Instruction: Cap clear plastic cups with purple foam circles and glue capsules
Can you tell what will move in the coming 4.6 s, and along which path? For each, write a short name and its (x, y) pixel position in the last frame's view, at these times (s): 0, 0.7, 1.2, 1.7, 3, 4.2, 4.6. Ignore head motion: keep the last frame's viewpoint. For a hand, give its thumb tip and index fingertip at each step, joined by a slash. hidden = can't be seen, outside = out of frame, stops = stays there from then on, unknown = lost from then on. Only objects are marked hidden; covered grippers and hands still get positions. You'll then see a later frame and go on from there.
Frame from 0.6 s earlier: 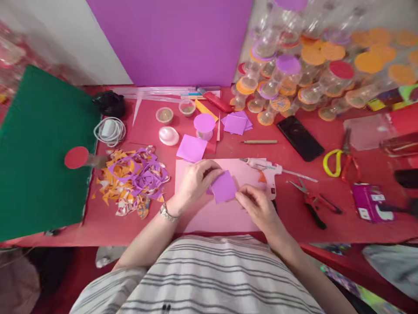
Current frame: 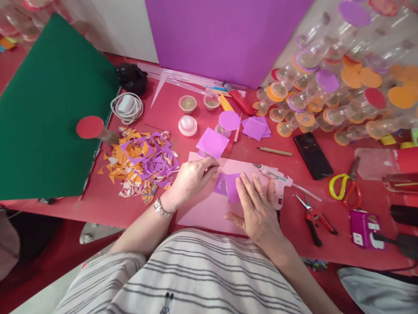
clear plastic hourglass with purple foam ends: (229, 186) (229, 186) (238, 186) hidden (231, 186) (237, 185) (235, 186)
left hand: (214, 168)/(217, 168) (224, 192)/(232, 181) (236, 193)/(229, 182) (221, 177)/(228, 167) (212, 169)/(221, 169) (233, 191)/(252, 192) (234, 191)/(250, 191)
right hand: (227, 207)/(237, 178) (224, 204)/(236, 176) (262, 194)/(254, 172) unknown

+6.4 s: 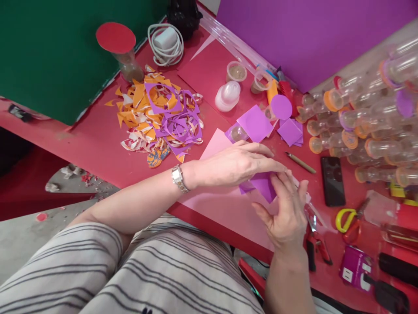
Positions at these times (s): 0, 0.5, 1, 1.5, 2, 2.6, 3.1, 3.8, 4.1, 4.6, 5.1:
clear plastic hourglass with purple foam ends: (259, 184) (262, 182) (258, 181) (258, 184) (260, 182) (255, 186) (255, 185) (282, 184) (300, 187) (330, 200) (272, 187)
left hand: (261, 173)/(286, 176) (261, 176)/(282, 176) (257, 166)/(278, 165) (263, 171)/(283, 173) (263, 174)/(279, 176) (260, 164)/(270, 166) (233, 163)/(232, 169) (229, 163)/(231, 166) stops
right hand: (249, 200)/(273, 173) (244, 196)/(269, 172) (258, 192)/(271, 173) (252, 198)/(270, 176) (256, 193)/(270, 176) (252, 202)/(261, 186) (254, 194)/(273, 173) (286, 189)/(306, 174) (300, 192)/(310, 183) (330, 208)/(346, 198) (271, 196)/(303, 180)

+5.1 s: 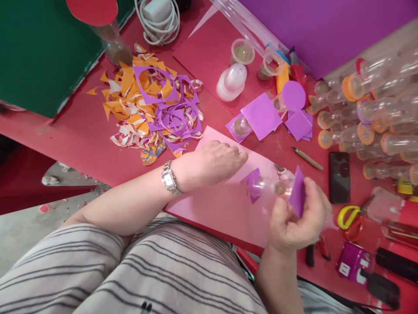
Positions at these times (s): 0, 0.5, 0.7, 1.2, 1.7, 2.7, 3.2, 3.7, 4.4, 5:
clear plastic hourglass with purple foam ends: (277, 188) (260, 185) (262, 186) (272, 187) (288, 192) (246, 194) (283, 194) (260, 186) (264, 186) (264, 186)
clear plastic hourglass with purple foam ends: (255, 120) (255, 120) (255, 120) (255, 120) (255, 120) (255, 120) (255, 120) (255, 120) (248, 118) (283, 114)
left hand: (230, 160)/(232, 162) (230, 160)/(229, 164) (232, 161)/(231, 166) (231, 167)/(232, 171) (230, 167)/(230, 171) (231, 163)/(232, 165) (228, 165)/(232, 166) (227, 166)/(229, 165) (242, 136)/(240, 121) (280, 132)/(261, 119)
right hand: (275, 196)/(313, 183) (252, 196)/(275, 176) (248, 197)/(295, 176) (261, 190)/(312, 173) (280, 196)/(331, 180) (243, 208)/(257, 185) (270, 199)/(315, 181) (249, 192)/(290, 169) (280, 218)/(331, 209) (319, 210)/(370, 200)

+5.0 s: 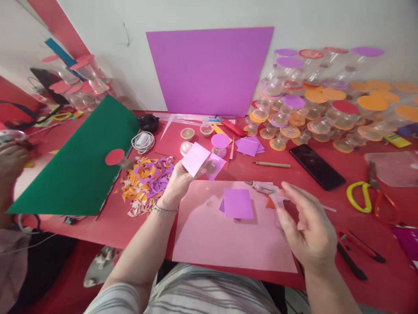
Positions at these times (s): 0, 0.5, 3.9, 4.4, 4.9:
clear plastic hourglass with purple foam ends: (204, 162) (236, 197) (199, 174) (198, 177) (193, 185)
red and black snips: (353, 249) (353, 249) (263, 183) (251, 187) (241, 204)
right hand: (276, 206)/(284, 183) (258, 217)/(252, 156) (253, 196)/(251, 179) (244, 203)/(239, 187) (236, 218)/(232, 207)

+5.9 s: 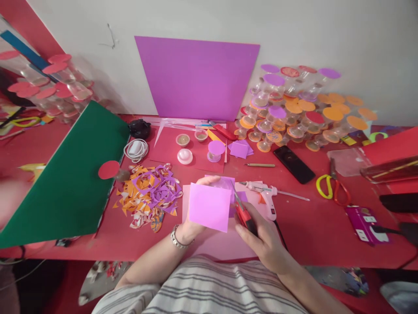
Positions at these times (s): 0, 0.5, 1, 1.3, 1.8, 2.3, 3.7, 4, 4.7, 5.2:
clear plastic hourglass with purple foam ends: (213, 202) (213, 202) (215, 203) (214, 204) (217, 205) (213, 209) (160, 211) (161, 212) (165, 213) (171, 215)
red and black snips: (242, 211) (241, 210) (242, 211) (241, 211) (242, 212) (239, 214) (192, 218) (199, 216) (201, 220) (203, 219)
left hand: (224, 200)/(214, 180) (225, 200)/(214, 180) (223, 202)/(217, 181) (223, 202)/(218, 181) (217, 211)/(223, 186) (207, 206)/(221, 188) (167, 218)/(159, 200) unknown
right hand: (235, 223)/(230, 215) (235, 220)/(231, 220) (234, 221)/(232, 219) (234, 221)/(232, 218) (234, 225)/(234, 222) (233, 226)/(230, 222) (189, 231)/(190, 228) (196, 232)/(195, 229) (197, 234)/(197, 232) (198, 232)/(196, 226)

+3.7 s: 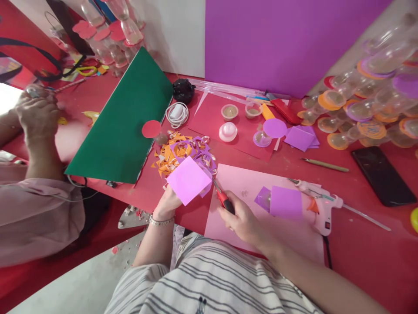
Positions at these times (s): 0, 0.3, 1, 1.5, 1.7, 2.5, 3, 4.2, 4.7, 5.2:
clear plastic hourglass with purple foam ends: (192, 181) (194, 182) (200, 184) (204, 188) (206, 189) (207, 189) (208, 188) (208, 191) stops
red and black snips: (222, 197) (231, 197) (234, 202) (236, 202) stops
right hand: (218, 208)/(218, 205) (226, 212)/(224, 208) (228, 215)/(227, 213) (229, 213)/(225, 206) (229, 212)/(225, 205) (231, 213)/(227, 204) (233, 214)/(229, 207) (232, 215)/(228, 207) (233, 216)/(234, 215) (234, 217)/(233, 214)

